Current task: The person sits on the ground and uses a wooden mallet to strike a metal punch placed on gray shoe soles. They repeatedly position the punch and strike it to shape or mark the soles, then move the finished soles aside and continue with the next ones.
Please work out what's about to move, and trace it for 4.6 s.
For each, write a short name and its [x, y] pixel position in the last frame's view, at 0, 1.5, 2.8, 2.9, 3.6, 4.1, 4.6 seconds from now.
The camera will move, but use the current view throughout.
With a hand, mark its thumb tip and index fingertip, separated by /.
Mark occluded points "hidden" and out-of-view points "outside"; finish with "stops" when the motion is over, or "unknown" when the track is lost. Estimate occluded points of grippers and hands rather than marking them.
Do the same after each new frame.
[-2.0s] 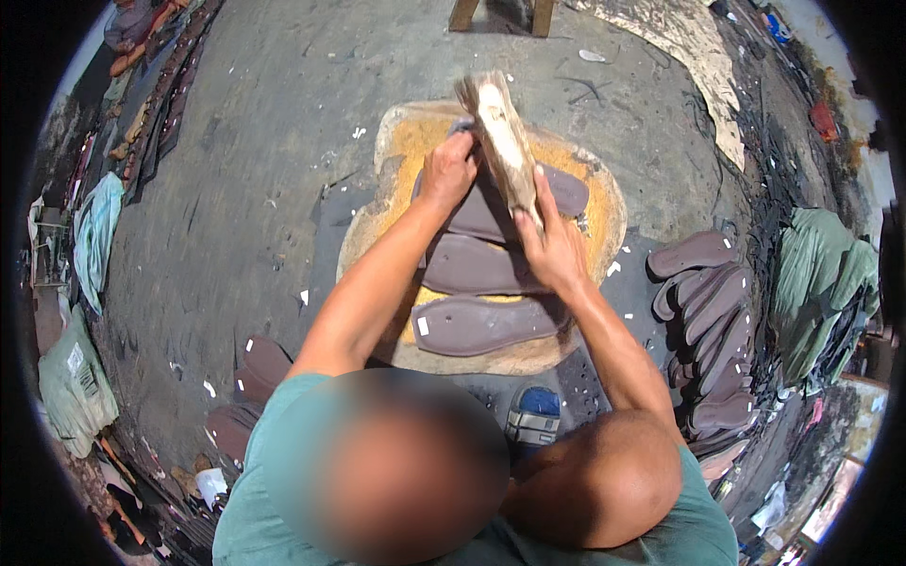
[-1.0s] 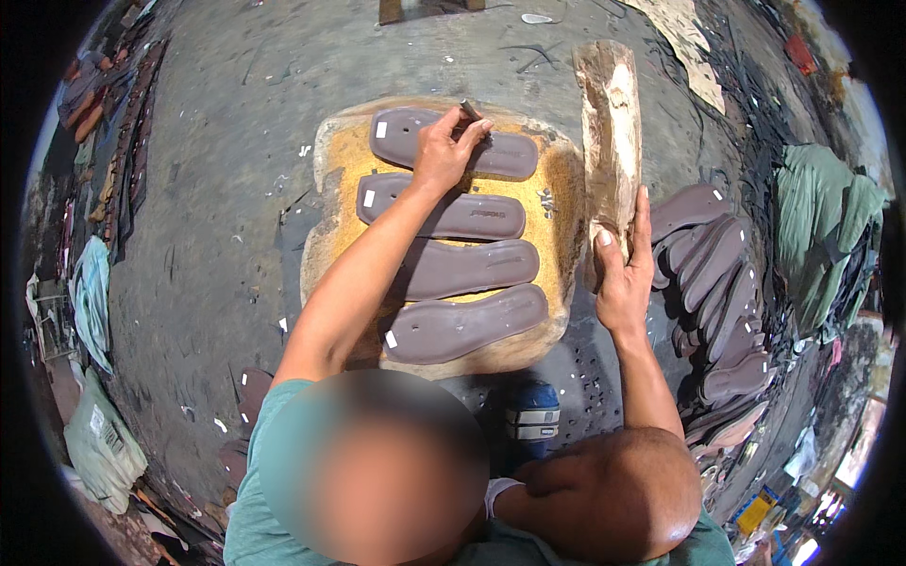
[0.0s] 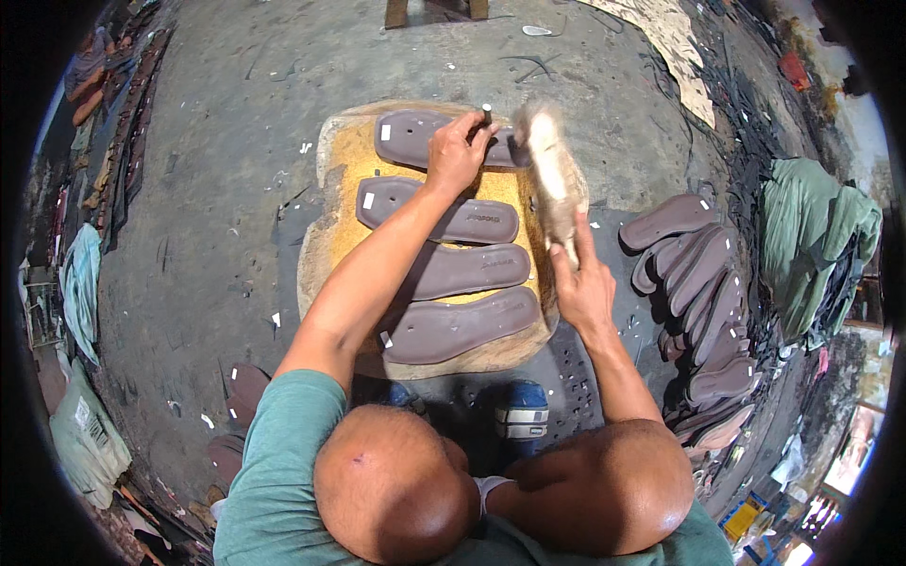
wooden mallet: [555, 184] [536, 200] [700, 290] [491, 208] [564, 234] [567, 201] [523, 231]
metal punch: [486, 117] [476, 132] [463, 192] [465, 192] [473, 192] [476, 196] [471, 206]
left hand: [492, 128]/[484, 122] [482, 139]/[479, 138] [474, 207]/[463, 201] [481, 209]/[470, 200] [482, 209]/[473, 209] [486, 212]/[477, 208] [490, 227]/[487, 215]
right hand: [556, 249]/[582, 205] [548, 257]/[570, 213] [577, 310]/[590, 246] [523, 289]/[540, 239] [565, 307]/[592, 263] [574, 302]/[607, 240] [549, 292]/[576, 245]

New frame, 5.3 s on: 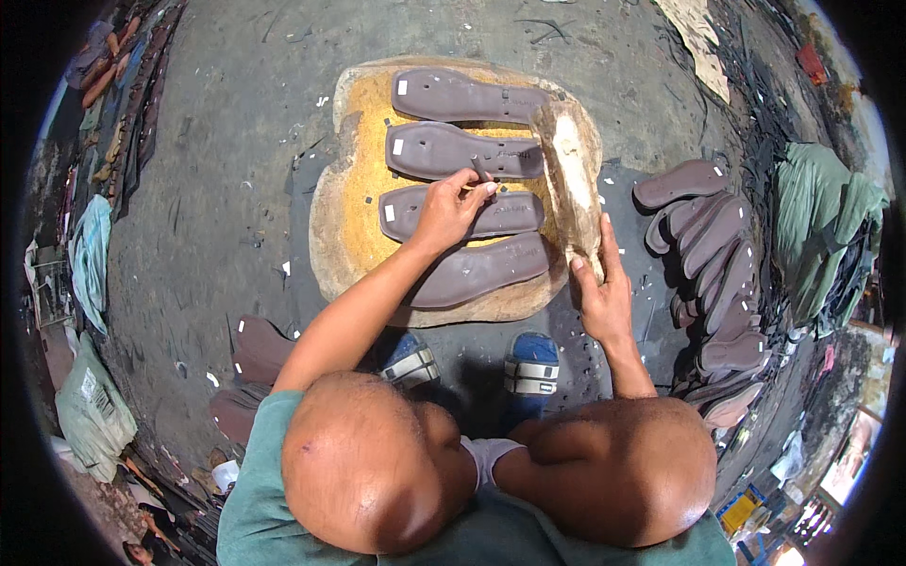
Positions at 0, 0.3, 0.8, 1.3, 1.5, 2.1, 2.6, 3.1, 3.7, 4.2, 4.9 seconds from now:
wooden mallet: [571, 184] [573, 186] [537, 209] [566, 212] [580, 209] [750, 340] [543, 250] [584, 221] [520, 262] [539, 265] [626, 219]
metal punch: [480, 170] [487, 174] [501, 196] [483, 196] [486, 198] [498, 211] [454, 176] [486, 219] [475, 211] [464, 203] [508, 255]
left hand: [490, 189]/[486, 191] [496, 194]/[489, 191] [497, 206]/[492, 195] [493, 214]/[491, 212] [496, 214]/[493, 210] [500, 228]/[495, 217] [460, 176]/[466, 183] [497, 233]/[492, 235] [516, 255]/[507, 243] [488, 223]/[488, 226] [513, 269]/[502, 259]
right hand: [578, 262]/[605, 216] [582, 265]/[611, 214] [554, 279]/[575, 230] [573, 275]/[596, 232] [587, 270]/[610, 226] [619, 318]/[641, 254] [563, 306]/[579, 260] [594, 295]/[617, 244] [577, 318]/[590, 264] [558, 320]/[574, 276] [633, 324]/[657, 255]

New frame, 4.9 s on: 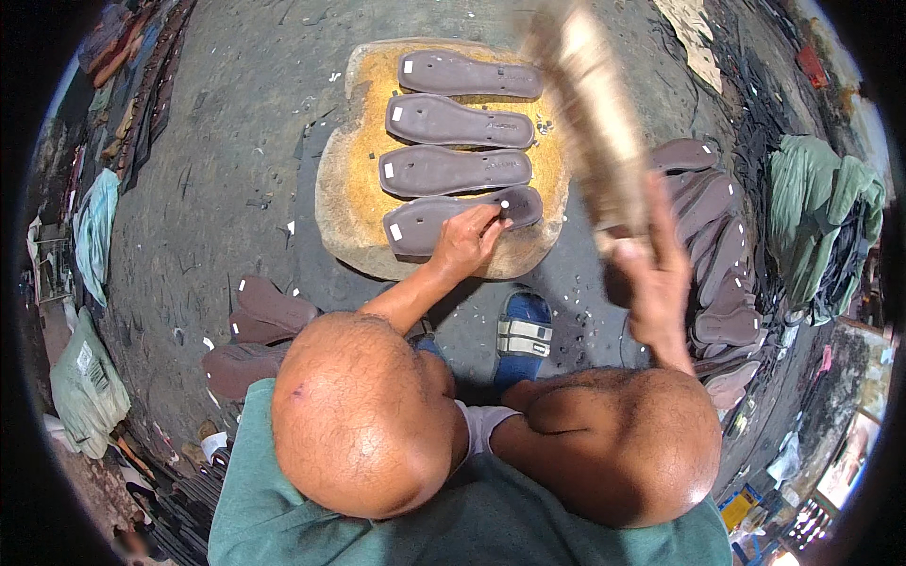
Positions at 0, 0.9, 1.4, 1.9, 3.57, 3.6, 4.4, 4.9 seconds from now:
wooden mallet: [597, 134] [595, 273] stops
metal punch: [503, 209] [451, 283] [451, 294] [454, 302] [237, 402] [243, 406] [308, 268] [408, 195]
gray sole with rectangular sticker: [454, 171] [454, 171] [454, 171] [415, 169] hidden hidden hidden hidden
gray sole with rectangular sticker: [453, 222] [453, 222] [445, 217] [432, 150] [270, 364] stops
gray sole with round sticker: hidden hidden hidden hidden hidden hidden [375, 135] [478, 92]
gray sole with round sticker: hidden hidden hidden hidden hidden hidden [378, 150] [476, 109]
gray sole with round sticker: hidden hidden hidden hidden hidden hidden [368, 168] [469, 124]
gray sole with round sticker: hidden hidden hidden hidden hidden hidden [378, 183] [468, 152]
left hand: [507, 223]/[497, 214] [463, 295]/[461, 294] [453, 308]/[450, 307] [455, 314]/[452, 314] [237, 405]/[248, 387] [240, 408]/[251, 390] [303, 274]/[320, 271] [400, 207]/[413, 210]
right hand: [618, 247]/[637, 188] [580, 317]/[609, 291] [482, 239]/[450, 198] [480, 192]/[442, 142] [290, 284]/[293, 233] [272, 311]/[284, 261] [445, 195]/[425, 131] [464, 188]/[486, 126]

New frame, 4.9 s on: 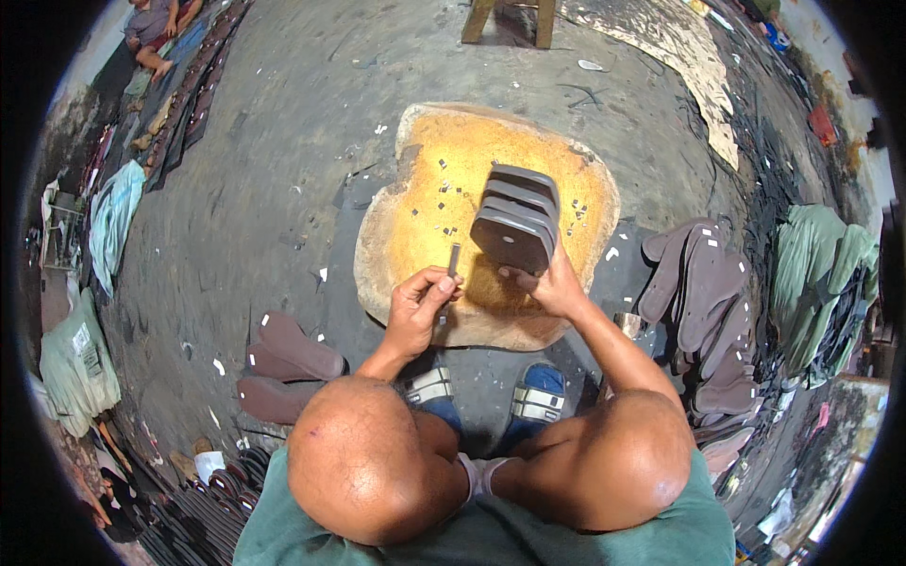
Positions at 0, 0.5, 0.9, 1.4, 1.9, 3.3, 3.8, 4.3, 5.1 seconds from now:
wooden mallet: [623, 340] [623, 340] [623, 340] [623, 340] [623, 340] [623, 340] [619, 363] [598, 297] [466, 220]
metal punch: [452, 270] [431, 291] [505, 300] [499, 288] [498, 294] [488, 289] [428, 244] [431, 245] [443, 253]
gray sole with round sticker: [524, 177] [497, 292] [484, 275] stops
gray sole with round sticker: [521, 194] [494, 285] [492, 231] [476, 237] [475, 225] stops
gray sole with round sticker: [517, 211] [492, 277] [494, 221] [477, 229] [489, 189] [500, 180] stops
gray sole with round sticker: [512, 238] [483, 258] [493, 206] [477, 213] [491, 171] [535, 156] stops
left hand: [444, 281]/[454, 285] [431, 294]/[441, 296] [506, 303]/[510, 313] [499, 289]/[503, 297] [499, 294]/[504, 303] [493, 299]/[496, 292] [435, 249]/[436, 249] [439, 255]/[437, 257] [448, 269]/[440, 256]
right hand: [503, 269]/[528, 210] [503, 285]/[485, 233] [520, 251]/[509, 183] [505, 253]/[487, 194] [511, 202]/[506, 157] [499, 328]/[494, 335] [597, 398]/[626, 387] [602, 360]/[628, 316] [527, 272]/[532, 217]

